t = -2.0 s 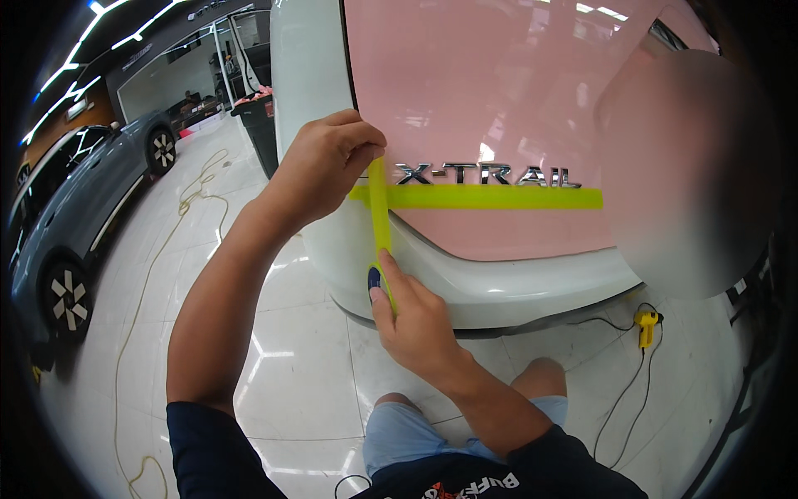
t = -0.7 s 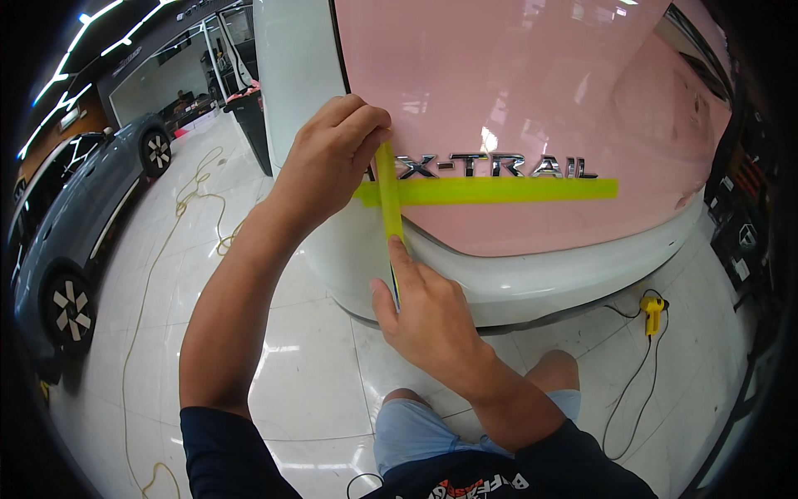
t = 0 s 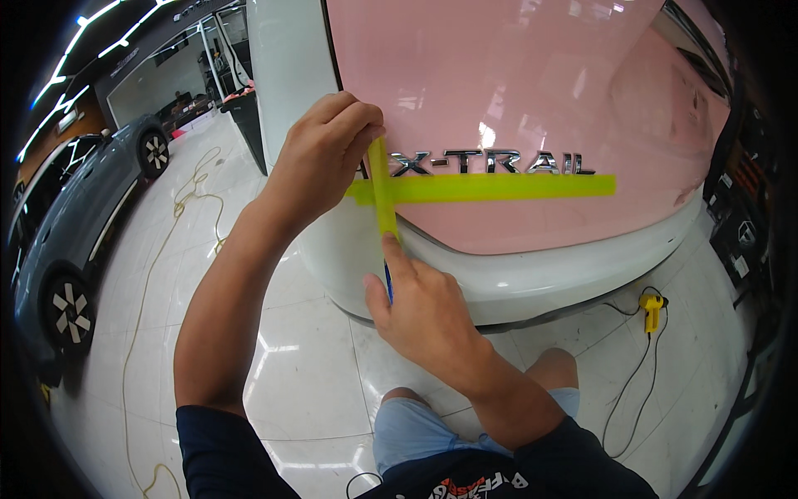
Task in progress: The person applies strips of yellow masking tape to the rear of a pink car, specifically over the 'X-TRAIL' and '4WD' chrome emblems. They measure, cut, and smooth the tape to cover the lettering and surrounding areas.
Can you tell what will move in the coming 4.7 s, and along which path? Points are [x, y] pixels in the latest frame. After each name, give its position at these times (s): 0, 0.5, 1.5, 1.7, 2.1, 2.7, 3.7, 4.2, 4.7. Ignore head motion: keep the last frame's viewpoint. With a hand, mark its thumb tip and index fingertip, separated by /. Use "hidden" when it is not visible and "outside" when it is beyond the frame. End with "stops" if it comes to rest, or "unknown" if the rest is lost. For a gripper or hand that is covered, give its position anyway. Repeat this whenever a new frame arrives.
roll of yellow masking tape: [389, 283] [393, 274] [400, 292] [406, 277] [394, 293] [389, 289] [386, 287] stops
left hand: [372, 129]/[373, 121] [370, 179]/[370, 155] [371, 226]/[374, 186] [355, 219]/[363, 175] [338, 214]/[379, 178] [338, 188]/[370, 151] [371, 121]/[368, 117] [365, 138]/[360, 133] [379, 113]/[374, 112]
right hand: [371, 281]/[394, 237] [374, 278]/[391, 234] [387, 286]/[392, 245] [389, 286]/[394, 246] [393, 272]/[394, 242] [391, 245]/[377, 251] [398, 242]/[386, 248] stops

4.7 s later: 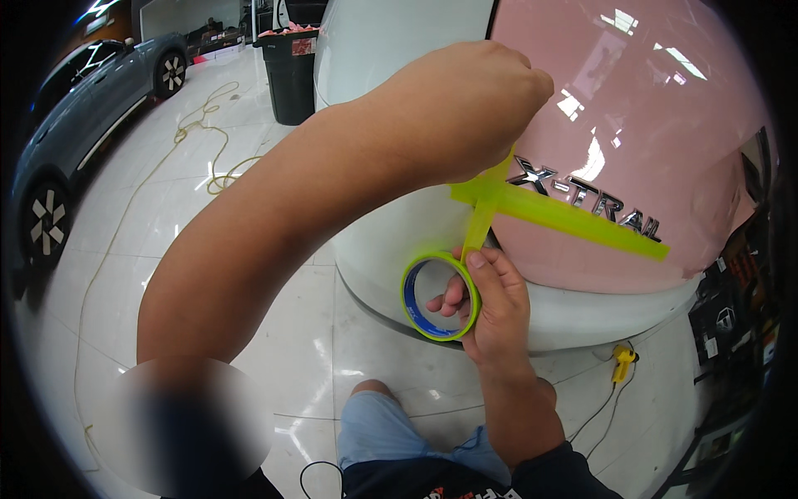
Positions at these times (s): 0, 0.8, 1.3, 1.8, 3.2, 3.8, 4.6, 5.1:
roll of yellow masking tape: [440, 296] [447, 304] [439, 296] [435, 295] [441, 297] [442, 296] [449, 307] [369, 391]
short strip of yellow tape: [487, 197] [513, 204] [522, 182] [518, 187] [513, 182] [514, 183] [514, 185] [521, 180]
left hand: [517, 107]/[511, 103] [485, 143]/[483, 135] [504, 119]/[503, 113] [504, 121]/[505, 119] [458, 169]/[494, 150] [428, 219]/[480, 202] [428, 231]/[473, 211] [420, 224]/[475, 203]
right hand: [477, 253]/[453, 253] [476, 267]/[456, 271] [460, 258]/[444, 266] [461, 256]/[446, 266] [467, 260]/[451, 266] [466, 272]/[446, 258] [472, 253]/[446, 260] [371, 337]/[351, 349]

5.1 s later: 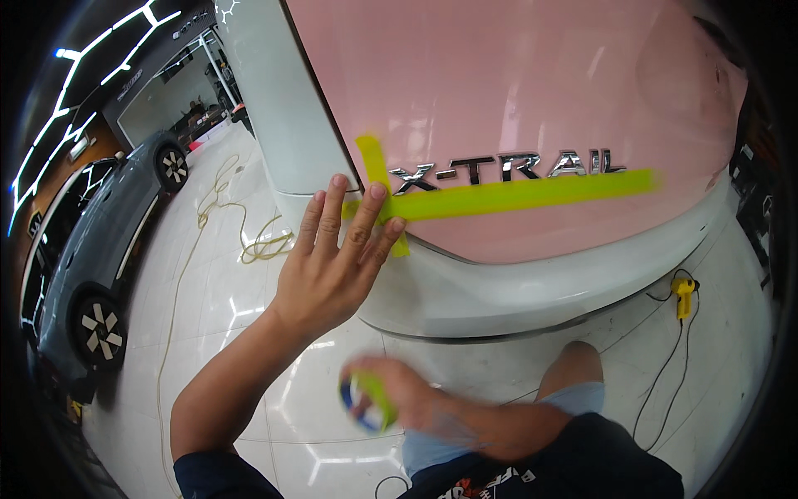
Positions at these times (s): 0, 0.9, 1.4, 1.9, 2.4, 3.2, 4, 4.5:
roll of yellow masking tape: [369, 400] [581, 321] [610, 320] [598, 244] [600, 248] [605, 237] [608, 253] [610, 241]
short strip of yellow tape: hidden hidden [611, 246] [609, 168] [611, 170] [609, 160] stops
left hand: [363, 250]/[398, 216] [568, 328]/[577, 309] [600, 206]/[611, 199] [605, 111]/[619, 104] [598, 115]/[623, 108] [599, 123]/[627, 108] stops
right hand: [360, 354]/[348, 367] [559, 347]/[592, 276] [611, 331]/[635, 289] [597, 256]/[603, 218] [587, 259]/[607, 205] [583, 264]/[600, 200] [591, 267]/[610, 205] [587, 262]/[606, 200]

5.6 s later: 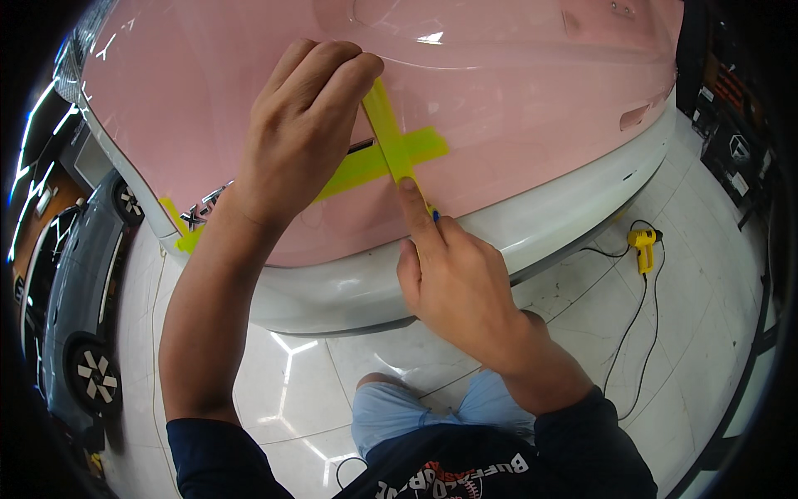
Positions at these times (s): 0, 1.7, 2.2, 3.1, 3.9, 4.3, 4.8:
roll of yellow masking tape: [433, 222] [426, 258] [415, 279] [386, 360] [449, 292] [543, 147] [519, 142]
short strip of yellow tape: [389, 132] [375, 133] [371, 124] [368, 111] stops
long strip of yellow tape: hidden hidden hidden hidden [296, 312] [299, 210] [302, 197]
left hand: [352, 91]/[372, 64] [393, 195]/[390, 134] [389, 217]/[410, 158] [367, 347]/[376, 333] [202, 309]/[210, 309] [177, 258]/[186, 258] [186, 248]/[195, 248]
right hand: [409, 254]/[413, 182] [433, 227]/[420, 191] [430, 248]/[415, 227] [396, 381]/[360, 348] [477, 324]/[481, 299] [534, 150]/[558, 140] [498, 135]/[535, 134]

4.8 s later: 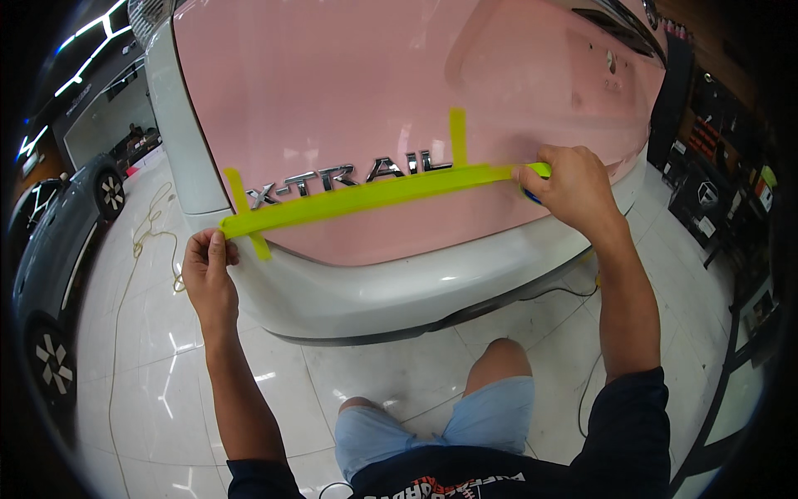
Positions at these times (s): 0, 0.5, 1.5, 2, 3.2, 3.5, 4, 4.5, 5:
roll of yellow masking tape: [536, 181] [539, 183] [543, 187] [549, 187] [565, 201] [554, 195] [550, 195] [543, 190] [540, 189]
left hand: [215, 232]/[222, 235] [211, 230]/[218, 231] [211, 224]/[218, 226] [216, 225]/[222, 227] [198, 236]/[206, 235] [214, 227]/[220, 227] [213, 223]/[219, 225] [212, 224]/[215, 225] [385, 261]/[393, 233]
right hand: [523, 174]/[546, 177] [522, 170]/[549, 176] [515, 166]/[546, 170] [519, 163]/[552, 167] [541, 176]/[574, 189] [528, 169]/[557, 183] [527, 167]/[554, 181] [515, 167]/[544, 173] [513, 163]/[537, 168]

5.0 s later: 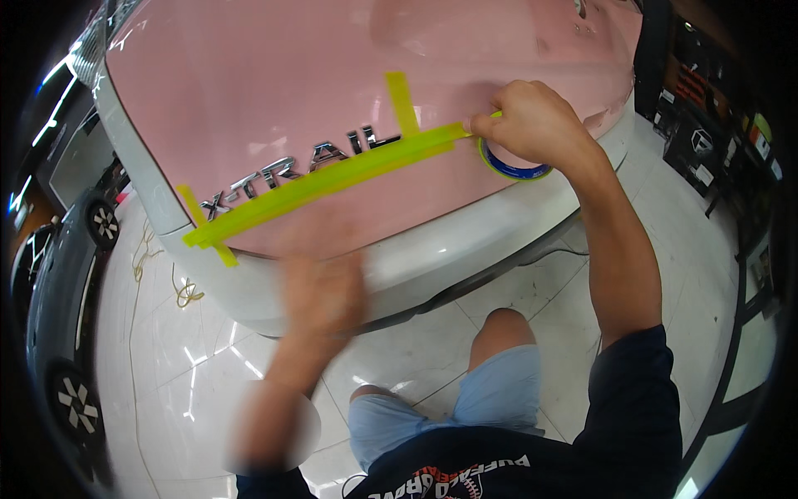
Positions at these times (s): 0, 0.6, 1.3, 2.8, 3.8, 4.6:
roll of yellow masking tape: [514, 148] [535, 188] [447, 398] [428, 403] [427, 449] outside
long strip of yellow tape: [327, 183] [310, 196] stops
left hand: [350, 250]/[350, 221] [452, 195]/[454, 145] [250, 241]/[207, 215] [293, 252]/[245, 228] [480, 221]/[469, 170] outside/[515, 496]
right hand: [478, 125]/[508, 126] [520, 150]/[533, 166] [437, 389]/[448, 391] [430, 399]/[438, 398] [423, 447]/[433, 447] outside

